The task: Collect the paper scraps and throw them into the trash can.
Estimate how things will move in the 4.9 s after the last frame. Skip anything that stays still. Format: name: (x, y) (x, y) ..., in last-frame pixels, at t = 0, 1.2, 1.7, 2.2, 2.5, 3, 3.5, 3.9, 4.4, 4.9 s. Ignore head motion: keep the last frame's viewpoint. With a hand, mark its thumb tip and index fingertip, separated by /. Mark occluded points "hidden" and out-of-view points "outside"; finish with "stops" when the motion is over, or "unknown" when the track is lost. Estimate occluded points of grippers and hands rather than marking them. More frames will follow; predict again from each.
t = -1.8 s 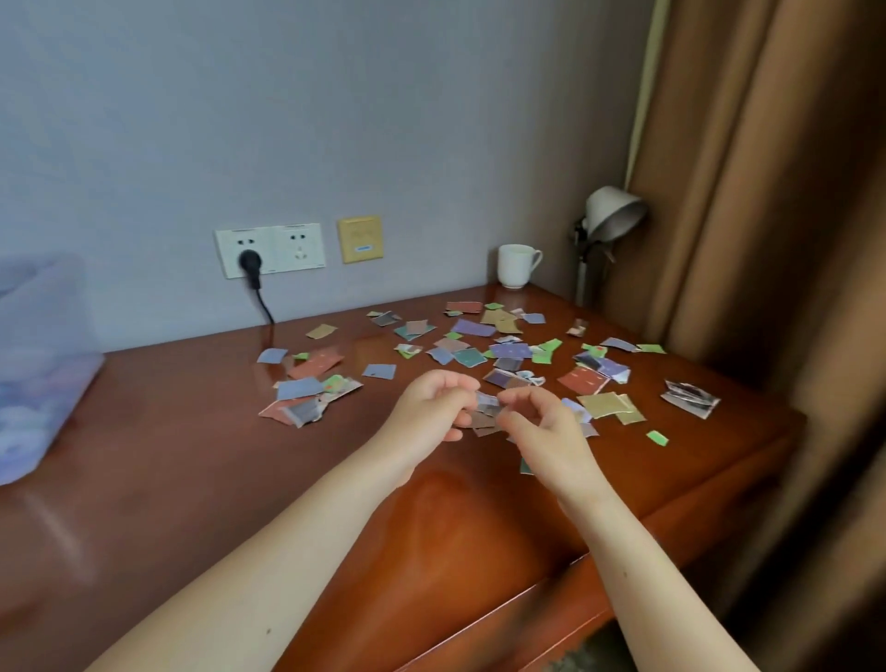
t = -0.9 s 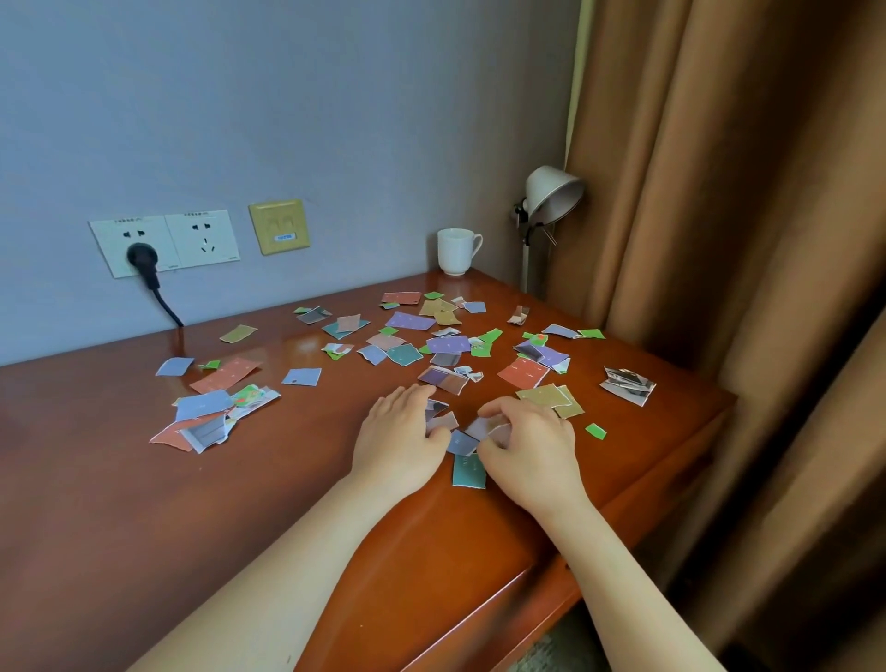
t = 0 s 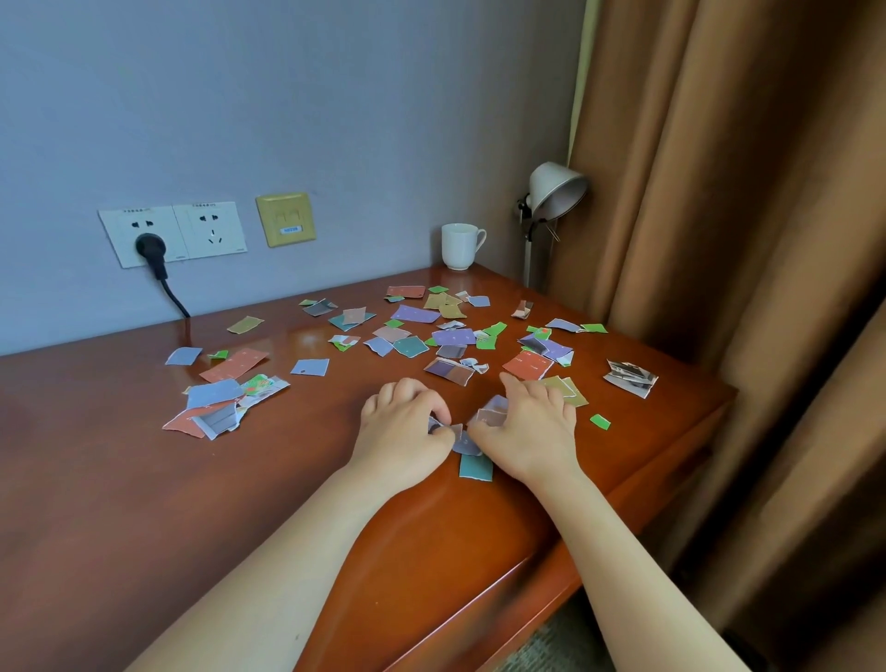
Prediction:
bunch of dark purple and brown paper scraps: (436, 423) (456, 441) (448, 424) (423, 398) (356, 378) (73, 483) outside hidden hidden hidden
bunch of lavender, pink and teal paper scraps: (487, 417) (498, 426) (494, 424) (456, 434) (390, 398) (43, 460) hidden hidden hidden hidden
left hand: (445, 417)/(451, 413) (495, 459)/(466, 438) (470, 435)/(460, 421) (447, 394)/(432, 396) (369, 350)/(370, 346) (70, 419)/(71, 417) unknown
right hand: (470, 413)/(502, 368) (497, 414)/(492, 380) (494, 410)/(491, 372) (448, 409)/(462, 364) (400, 387)/(413, 346) (125, 428)/(124, 383) outside unknown

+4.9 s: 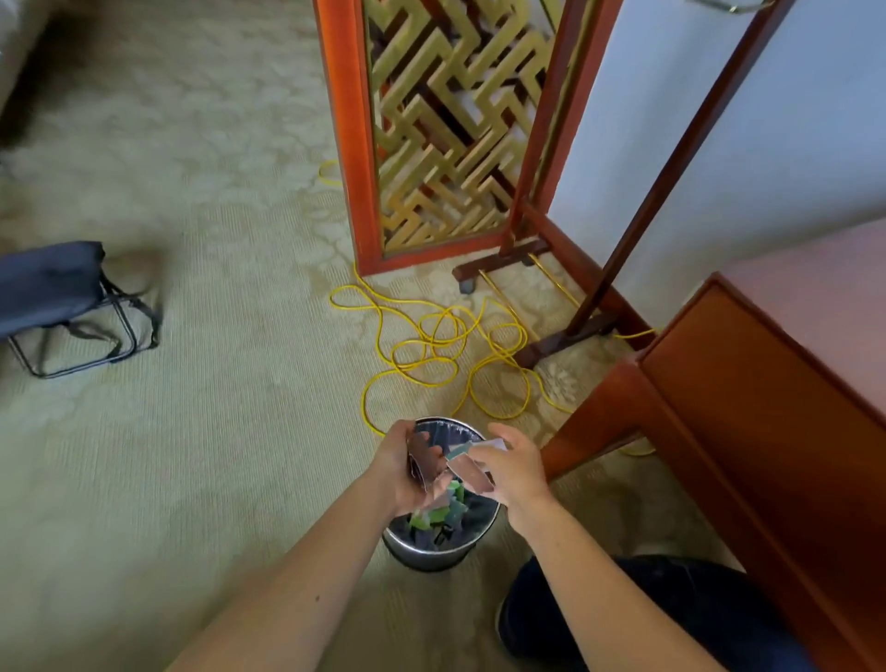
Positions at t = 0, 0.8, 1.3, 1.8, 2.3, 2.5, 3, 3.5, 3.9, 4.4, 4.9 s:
left hand: (417, 423)/(443, 435) (453, 383)/(468, 385) (752, 276)/(799, 286) outside unknown
right hand: (471, 451)/(483, 427) (505, 418)/(502, 401) (823, 364)/(835, 311) unknown

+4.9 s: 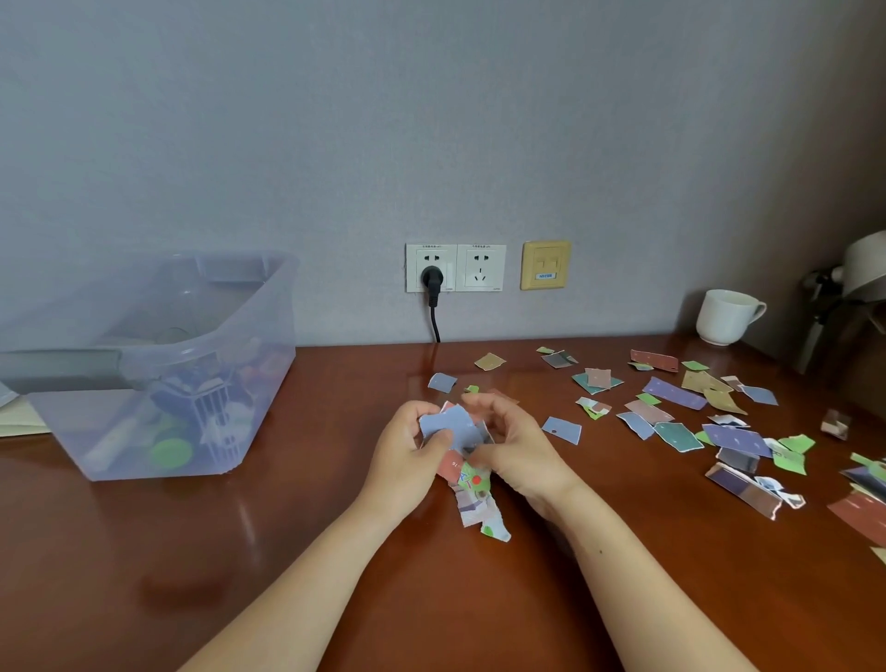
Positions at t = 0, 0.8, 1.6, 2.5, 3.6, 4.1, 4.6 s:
bunch of blue, red and patterned paper scraps: (454, 436) (422, 423) (450, 462) (411, 439) (450, 408) (431, 398) (394, 418)
bunch of white printed paper scraps: (475, 506) (475, 506) (522, 445) hidden hidden hidden (492, 434)
white and green paper scrap: (496, 527) (496, 527) (496, 527) (448, 425) hidden hidden (418, 430)
left hand: (445, 432)/(447, 419) (418, 414)/(434, 410) (492, 490)/(479, 469) (452, 430)/(456, 415) (463, 417)/(443, 411) (450, 397)/(436, 408) (412, 394)/(408, 396)
right hand: (473, 464)/(458, 404) (481, 427)/(467, 431) (521, 430)/(508, 427) (480, 428)/(489, 437) (473, 439)/(476, 447) (476, 413)/(476, 427) (479, 412)/(465, 398)

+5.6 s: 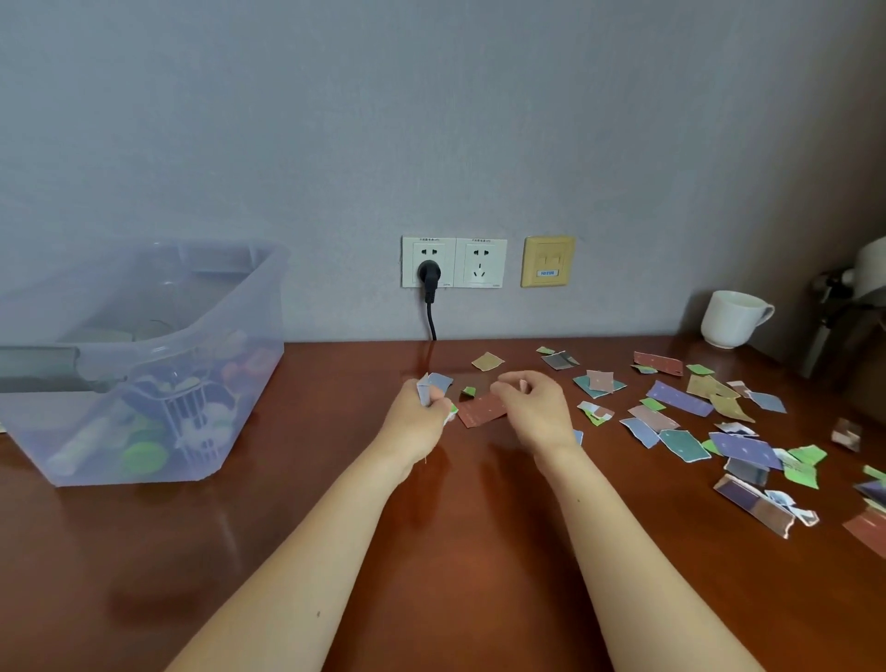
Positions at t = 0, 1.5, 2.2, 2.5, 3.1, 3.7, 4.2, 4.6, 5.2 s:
bunch of blue, red and patterned paper scraps: (432, 399) (431, 401) (146, 575) outside hidden hidden hidden hidden hidden
bunch of white printed paper scraps: hidden hidden (289, 550) outside hidden hidden hidden hidden hidden
red rectangular paper scrap: (482, 409) (491, 392) (237, 500) outside hidden hidden hidden hidden hidden
left hand: (441, 399)/(445, 408) (440, 398)/(460, 393) (208, 482)/(198, 466) outside unknown
right hand: (497, 383)/(496, 379) (511, 385)/(506, 394) (283, 485)/(280, 492) outside unknown

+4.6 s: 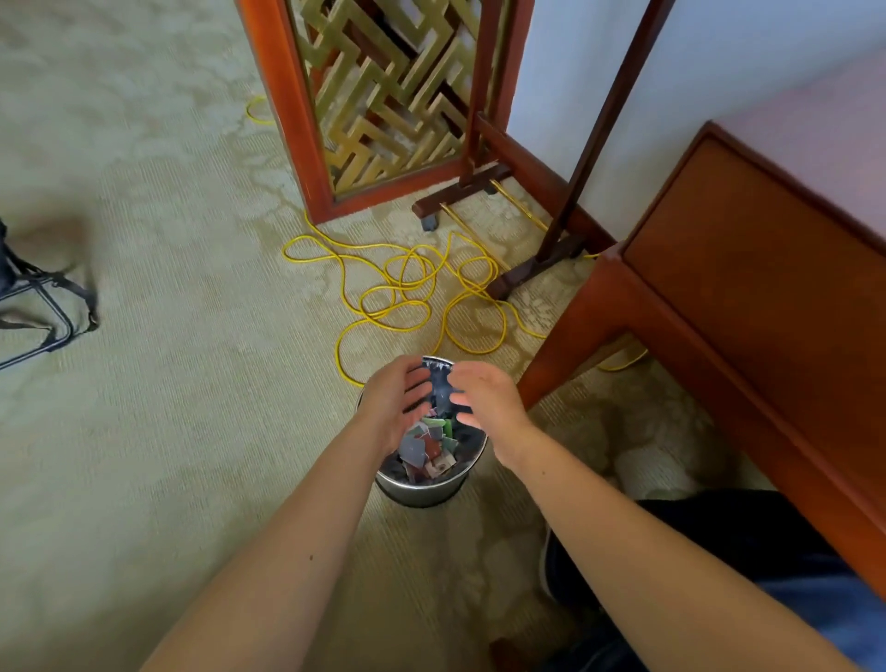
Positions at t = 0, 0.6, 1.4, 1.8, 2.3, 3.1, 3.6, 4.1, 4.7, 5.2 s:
left hand: (421, 359)/(429, 362) (654, 261)/(679, 255) unknown
right hand: (452, 375)/(450, 369) (731, 323)/(716, 281) unknown

